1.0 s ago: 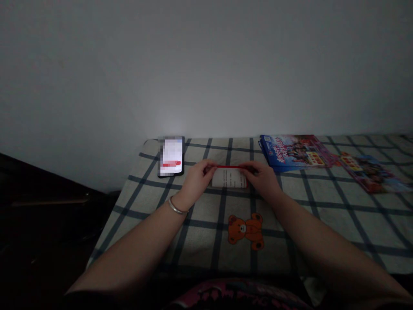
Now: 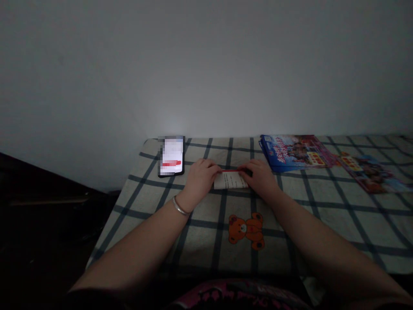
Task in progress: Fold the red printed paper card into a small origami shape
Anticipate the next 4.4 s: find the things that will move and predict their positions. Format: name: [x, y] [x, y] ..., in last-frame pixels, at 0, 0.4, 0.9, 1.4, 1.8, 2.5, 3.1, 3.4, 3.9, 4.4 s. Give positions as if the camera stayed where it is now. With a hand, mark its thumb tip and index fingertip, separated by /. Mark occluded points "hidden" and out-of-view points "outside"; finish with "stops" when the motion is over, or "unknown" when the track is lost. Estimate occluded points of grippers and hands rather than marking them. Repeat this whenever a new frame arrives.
left hand: [217, 171]/[220, 172] [221, 173]/[219, 172] [222, 178]/[226, 173] [225, 180]/[226, 175] [226, 181]/[225, 175] [227, 186]/[226, 174] [225, 187]/[226, 174] [220, 186]/[225, 172] [216, 187]/[225, 175] [216, 184]/[226, 179]
right hand: [241, 171]/[238, 170] [241, 172]/[238, 170] [240, 172]/[236, 171] [236, 178]/[236, 171] [233, 183]/[236, 173] [231, 188]/[236, 173] [236, 186]/[238, 173] [243, 187]/[241, 172] [245, 186]/[244, 173] [240, 189]/[236, 181]

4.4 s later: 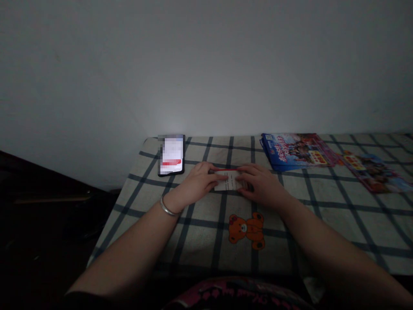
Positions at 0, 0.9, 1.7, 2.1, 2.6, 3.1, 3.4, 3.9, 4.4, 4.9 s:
red and white printed paper card: [230, 180] [230, 177] [232, 177] [231, 174] [230, 176] [230, 177] [230, 177] [230, 173] stops
left hand: [216, 183]/[226, 178] [225, 182]/[224, 182] [227, 181]/[226, 184] [220, 175]/[220, 178] [221, 175]/[221, 177] [221, 178]/[223, 179] [218, 176]/[220, 177] [212, 173]/[214, 174] [213, 172]/[215, 174] [216, 173]/[218, 174]
right hand: [241, 189]/[236, 180] [238, 183]/[235, 183] [238, 182]/[235, 184] [248, 177]/[245, 178] [237, 178]/[236, 179] [235, 182]/[234, 183] [238, 180]/[237, 182] [248, 175]/[246, 177] [250, 174]/[247, 175] [250, 173]/[245, 172]

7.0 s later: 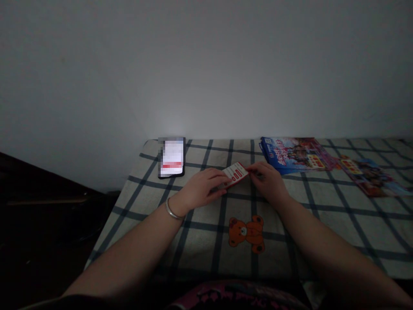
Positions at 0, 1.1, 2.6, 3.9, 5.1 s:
left hand: [226, 191]/[232, 183] [219, 179]/[220, 177] [217, 177]/[221, 170] [228, 199]/[234, 199] [229, 198]/[235, 196]
right hand: [251, 173]/[245, 170] [251, 173]/[247, 164] [243, 189]/[234, 191] [239, 180]/[237, 179] [241, 182]/[238, 179]

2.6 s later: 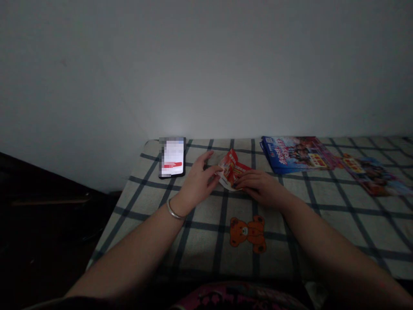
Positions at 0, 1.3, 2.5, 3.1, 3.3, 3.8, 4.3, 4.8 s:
left hand: [217, 177]/[222, 170] [229, 199]/[234, 199] [229, 198]/[235, 196] [226, 196]/[234, 188] [227, 194]/[234, 187] stops
right hand: [243, 189]/[235, 191] [240, 180]/[237, 179] [241, 182]/[239, 179] [241, 180]/[234, 174] [243, 178]/[236, 173] [242, 178]/[235, 172] [241, 176]/[234, 171] [242, 177]/[237, 175]

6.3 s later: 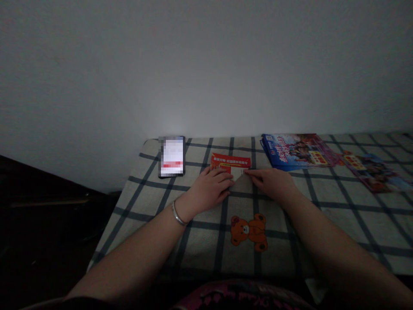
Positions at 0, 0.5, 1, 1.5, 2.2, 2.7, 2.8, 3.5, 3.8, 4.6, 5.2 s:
red and white printed paper card: [231, 168] [231, 168] [231, 167] [231, 168] [229, 168] [226, 171] [225, 170] [220, 165] [224, 171] [231, 169] [232, 171]
left hand: [229, 192]/[234, 184] [228, 192]/[234, 184] [227, 192]/[231, 188] [225, 191]/[229, 188] [223, 187]/[228, 179] [225, 186]/[227, 177] [224, 184]/[227, 177] [213, 168]/[214, 159] [217, 173]/[214, 155] [212, 170]/[209, 149] [223, 189]/[233, 183]
right hand: [251, 176]/[245, 171] [247, 181]/[240, 175] [251, 175]/[247, 170] [252, 173]/[250, 166] [245, 179]/[244, 178] [243, 187]/[233, 182] [244, 185]/[234, 177] [246, 178]/[241, 160] [243, 183]/[238, 164] [247, 172]/[248, 172] [250, 174]/[248, 157]

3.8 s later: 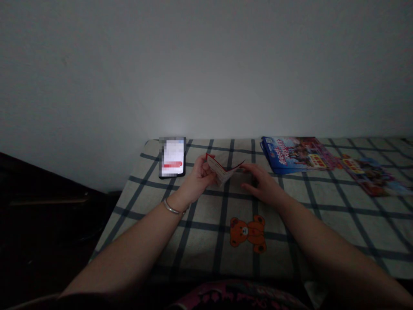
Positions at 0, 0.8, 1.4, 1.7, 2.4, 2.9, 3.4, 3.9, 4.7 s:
red and white printed paper card: [224, 172] [231, 171] stops
left hand: [217, 174]/[215, 157] [213, 171]/[210, 151] [223, 190]/[233, 185] [223, 190]/[233, 185] [223, 192]/[232, 192] [224, 193]/[233, 193] [225, 193]/[233, 191] [227, 193]/[235, 191] [231, 197]/[239, 189]
right hand: [243, 184]/[238, 166] [247, 174]/[248, 174] [249, 176]/[248, 159] [252, 176]/[244, 173] [252, 180]/[248, 180] [245, 176]/[244, 177] [242, 174]/[243, 176] [242, 174]/[243, 176] [242, 173]/[241, 170]

